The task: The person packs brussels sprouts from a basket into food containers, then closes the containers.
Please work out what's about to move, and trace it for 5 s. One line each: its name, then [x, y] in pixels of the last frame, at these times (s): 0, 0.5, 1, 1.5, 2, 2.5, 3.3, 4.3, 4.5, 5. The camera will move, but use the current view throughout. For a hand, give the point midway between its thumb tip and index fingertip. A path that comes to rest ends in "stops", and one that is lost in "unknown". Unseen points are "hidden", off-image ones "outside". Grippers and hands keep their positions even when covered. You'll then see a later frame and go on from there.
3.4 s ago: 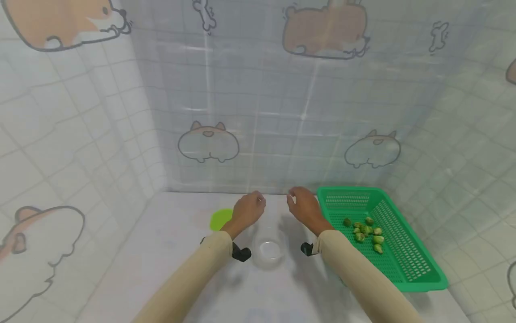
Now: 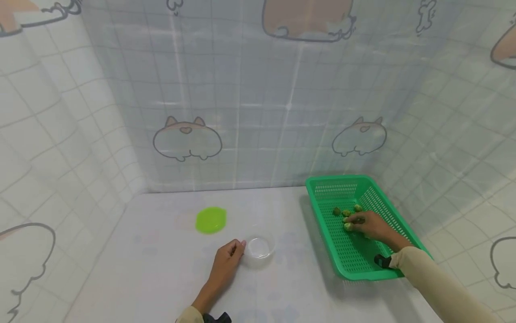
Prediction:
light green brussels sprout: [348, 226] [343, 216] [332, 209] [302, 220] [275, 233] [261, 235] [250, 241] [249, 246] stops
right hand: [342, 227] [340, 215] [329, 208] [298, 220] [271, 232] [256, 235] [243, 242] [241, 246] [242, 245] [247, 241]

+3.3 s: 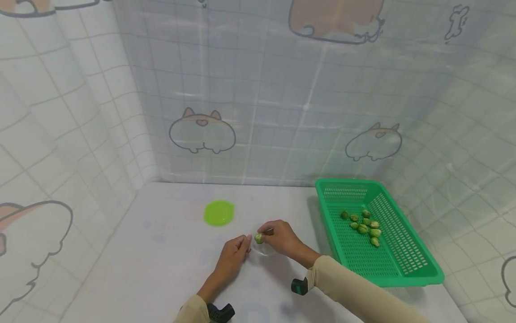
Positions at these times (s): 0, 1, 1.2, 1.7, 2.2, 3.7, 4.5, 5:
right hand: [252, 237] [250, 242] [250, 241] [255, 237] [270, 229] [339, 204] [339, 210] [337, 213]

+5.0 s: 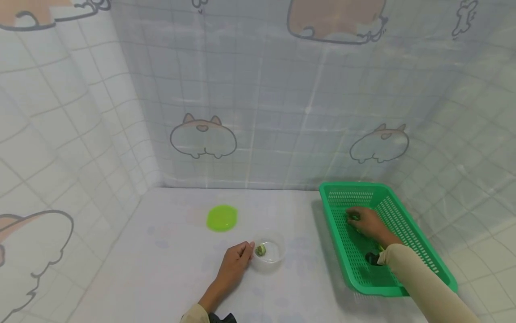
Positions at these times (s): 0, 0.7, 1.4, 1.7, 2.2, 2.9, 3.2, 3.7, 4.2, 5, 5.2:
dark green brussels sprout: [351, 217] [349, 218] [348, 217] [347, 214] [344, 212] [330, 209] [318, 212] [300, 223] [279, 231] [263, 251] [262, 252]
right hand: [342, 218] [343, 217] [342, 217] [341, 215] [339, 211] [326, 209] [315, 212] [295, 223] [273, 232] [256, 253] [254, 255]

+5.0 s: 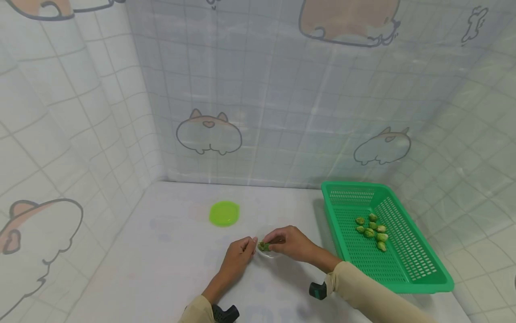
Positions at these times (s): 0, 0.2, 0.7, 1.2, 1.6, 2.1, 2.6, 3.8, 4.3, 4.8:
dark green brussels sprout: [266, 246] [265, 248] [264, 248] [263, 248] [262, 248] [262, 248] [263, 248] [277, 252] stops
right hand: [259, 248] [257, 250] [255, 251] [254, 253] [255, 251] [255, 251] [255, 251] [283, 238] [302, 225] [323, 216]

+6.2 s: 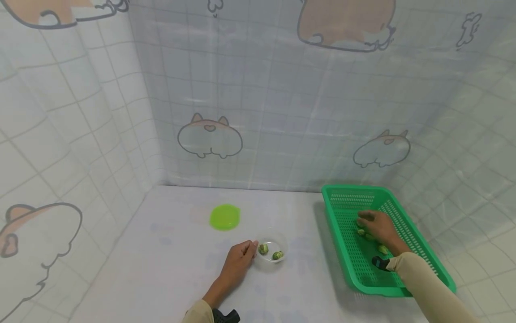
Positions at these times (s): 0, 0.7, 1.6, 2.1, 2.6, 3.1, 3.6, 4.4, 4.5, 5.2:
yellowish green brussels sprout: [360, 223] [360, 223] [358, 221] [352, 219] [346, 216] [342, 211] [336, 208] [318, 210] [315, 211] [295, 225]
right hand: [354, 219] [354, 223] [353, 221] [346, 220] [340, 216] [336, 212] [331, 208] [312, 211] [309, 213] [288, 227]

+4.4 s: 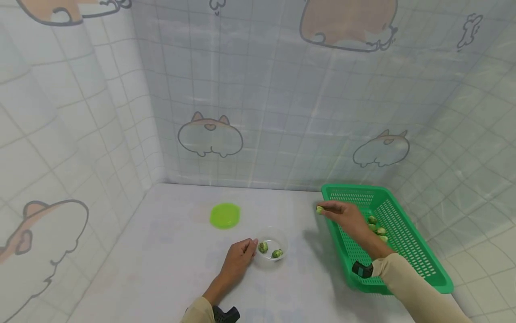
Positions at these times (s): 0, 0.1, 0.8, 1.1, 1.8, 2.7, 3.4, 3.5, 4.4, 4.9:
yellowish green brussels sprout: [319, 210] [316, 211] [296, 225] [288, 234] [274, 245] [268, 254] stops
right hand: [313, 211] [310, 212] [289, 226] [280, 236] [267, 248] [259, 258] [259, 257] [259, 257] [261, 253] [267, 248]

